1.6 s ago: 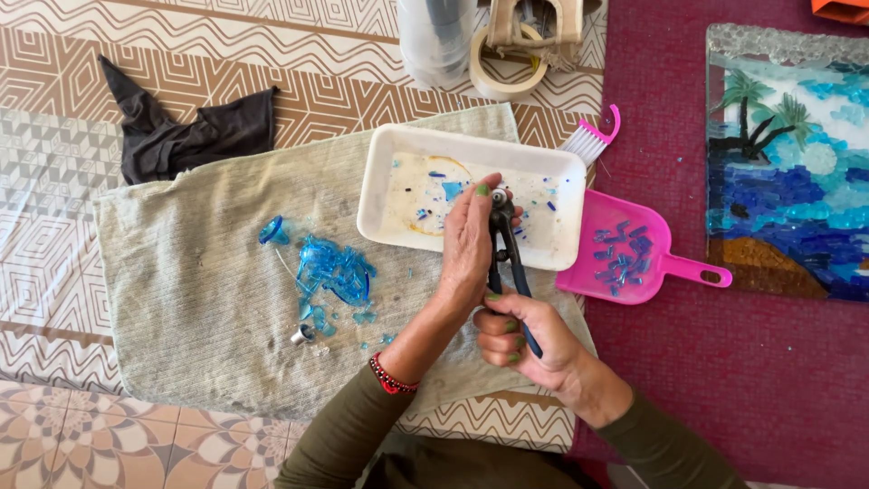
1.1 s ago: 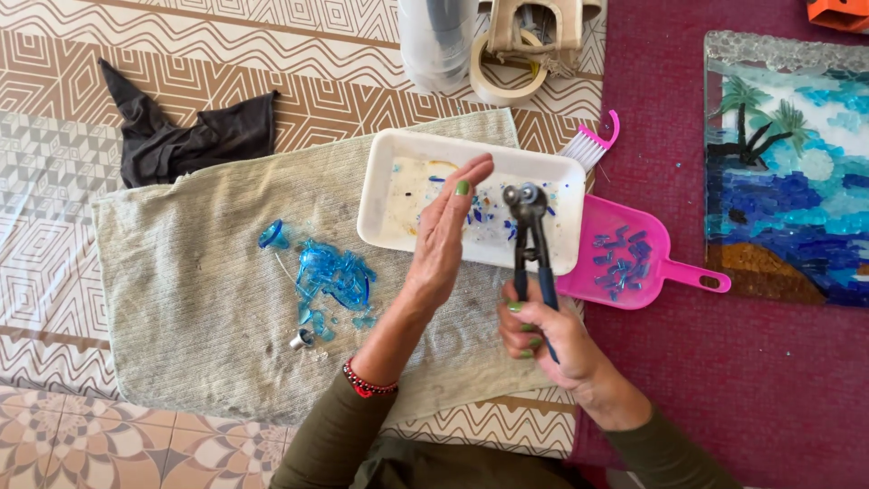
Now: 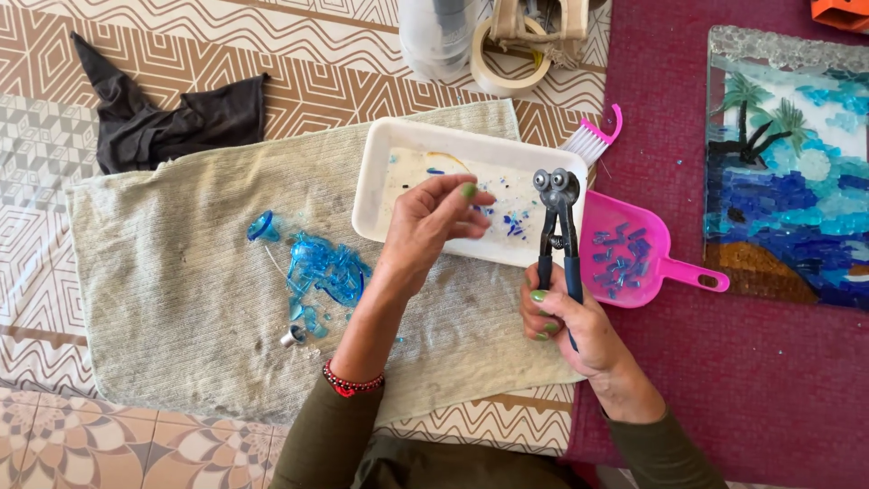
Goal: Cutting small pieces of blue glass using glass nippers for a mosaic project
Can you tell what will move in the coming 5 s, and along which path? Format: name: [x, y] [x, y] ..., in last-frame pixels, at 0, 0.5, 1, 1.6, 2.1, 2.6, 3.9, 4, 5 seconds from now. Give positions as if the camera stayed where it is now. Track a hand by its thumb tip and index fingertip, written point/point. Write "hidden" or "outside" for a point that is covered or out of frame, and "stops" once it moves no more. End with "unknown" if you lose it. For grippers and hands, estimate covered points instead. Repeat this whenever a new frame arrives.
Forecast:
black wheeled glass nippers with blue handles: [558, 239] [557, 241] [553, 244] [542, 250] [516, 268] [515, 270] [517, 270] [517, 270] [523, 266]
small blue glass shard: [474, 198] [471, 204] [488, 207] [481, 203] [482, 215] stops
left hand: [472, 186]/[478, 183] [476, 211]/[487, 187] [477, 209]/[481, 181] [474, 201]/[477, 192] [477, 213]/[476, 205] stops
right hand: [533, 297]/[530, 286] [532, 299]/[527, 285] [529, 303]/[523, 288] [525, 312]/[519, 295] [516, 334]/[492, 309] [520, 337]/[493, 311] [534, 339]/[488, 311] [533, 340]/[487, 311] [532, 326]/[501, 311]

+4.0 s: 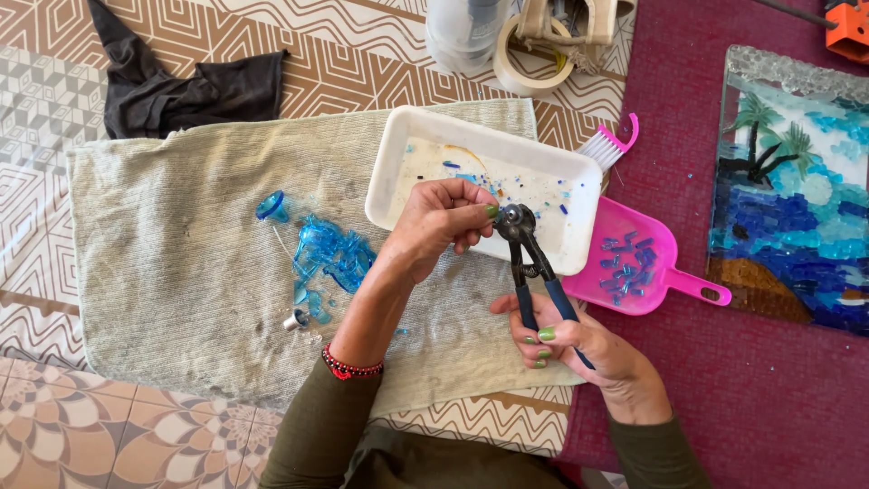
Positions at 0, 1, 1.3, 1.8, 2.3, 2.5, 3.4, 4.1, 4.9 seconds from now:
black wheeled glass nippers with blue handles: [530, 268] [533, 264] [556, 251] [547, 256] [541, 260] stops
left hand: [491, 212]/[492, 207] [491, 214]/[491, 206] [494, 214]/[491, 204] [501, 210]/[495, 191] [510, 212]/[500, 206] [510, 212]/[501, 206] [506, 216]/[497, 210] stops
right hand: [542, 338]/[495, 306] [539, 324]/[508, 308] [549, 312]/[524, 293] [540, 318]/[521, 296] [540, 329]/[516, 301] [538, 329]/[515, 303] [534, 322]/[513, 312] [543, 330]/[510, 310] [547, 340]/[513, 313]

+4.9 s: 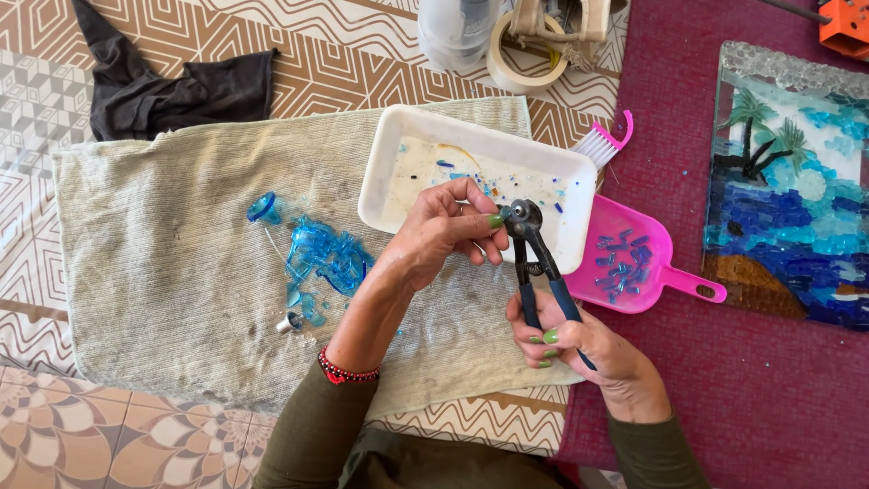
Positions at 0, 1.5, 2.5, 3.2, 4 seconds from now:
black wheeled glass nippers with blue handles: [535, 266] [531, 267] [532, 264] [554, 252] [527, 270]
small blue glass shard: [504, 212] [502, 212] [501, 212] [492, 193] [492, 210]
left hand: [501, 221]/[495, 214] [500, 221]/[494, 215] [499, 219]/[494, 211] [489, 195]/[488, 185] [486, 211]/[489, 206]
right hand: [544, 341]/[510, 314] [540, 348]/[513, 316] [541, 340]/[523, 318] [554, 330]/[529, 300] [534, 348]/[509, 315]

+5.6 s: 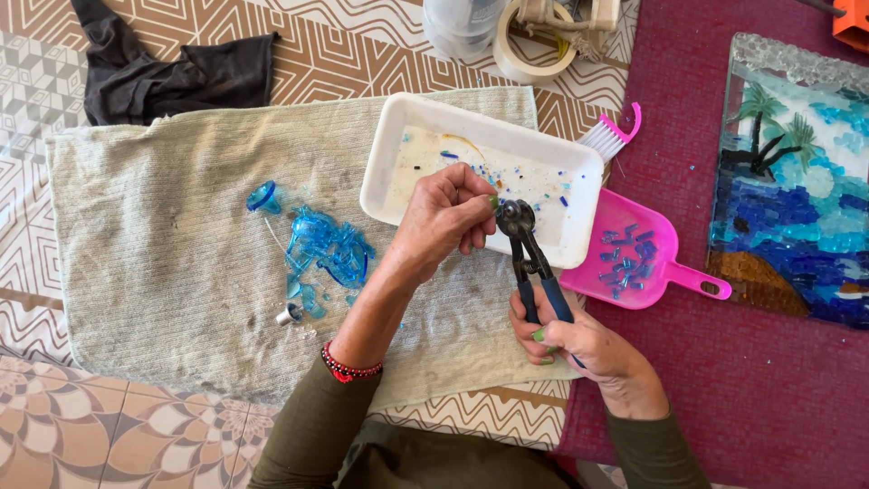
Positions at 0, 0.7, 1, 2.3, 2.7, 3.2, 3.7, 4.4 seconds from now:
left hand: [489, 205]/[494, 198] [497, 206]/[498, 186] [498, 206]/[500, 194] [507, 211]/[505, 204] [504, 212]/[502, 205] stops

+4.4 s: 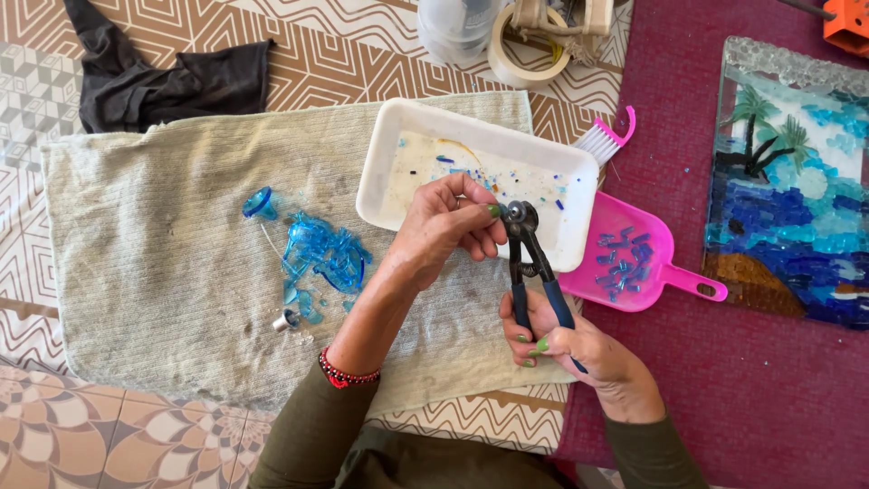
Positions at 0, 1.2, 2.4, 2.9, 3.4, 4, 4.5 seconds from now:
right hand: [541, 352]/[498, 309] [544, 356]/[503, 319] [547, 360]/[500, 316] [549, 367]/[495, 311] [542, 356]/[497, 311] stops

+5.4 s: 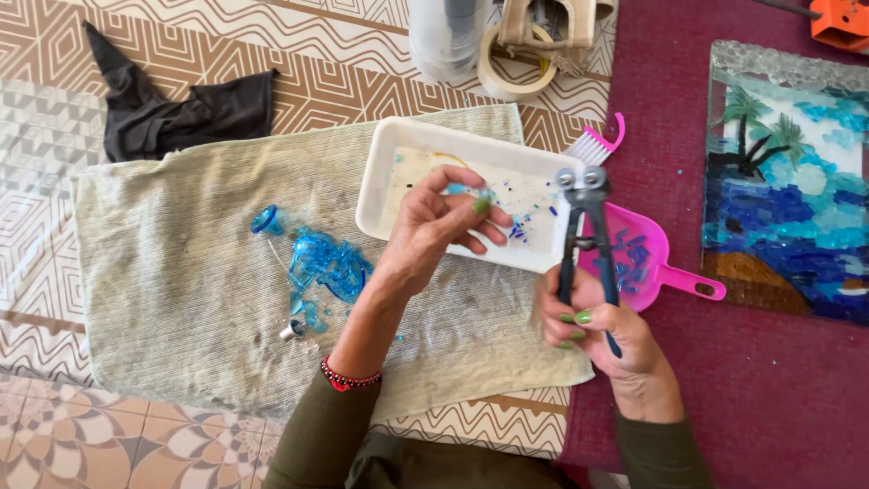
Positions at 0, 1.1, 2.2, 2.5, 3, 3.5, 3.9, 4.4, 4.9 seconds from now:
black wheeled glass nippers with blue handles: [587, 240] [581, 263] [525, 267] [525, 267] [529, 264] [522, 276] [519, 274] stops
light blue glass piece: [456, 189] hidden [506, 206] [506, 213] [504, 215] [490, 224] [491, 224] [487, 227] [484, 229]
left hand: [484, 202]/[485, 184] [456, 191]/[451, 183] [495, 211]/[499, 203] [496, 212]/[505, 209] [490, 216]/[500, 209] [475, 218]/[486, 217] [481, 224]/[488, 225] [476, 223]/[488, 223] [469, 224]/[483, 224]
right hand: [577, 322]/[544, 284] [579, 362]/[536, 320] [521, 346]/[504, 305] [519, 349]/[500, 303] [523, 344]/[502, 299] [528, 347]/[517, 331] [529, 350]/[512, 329] [527, 346]/[509, 329] [517, 345]/[506, 331]

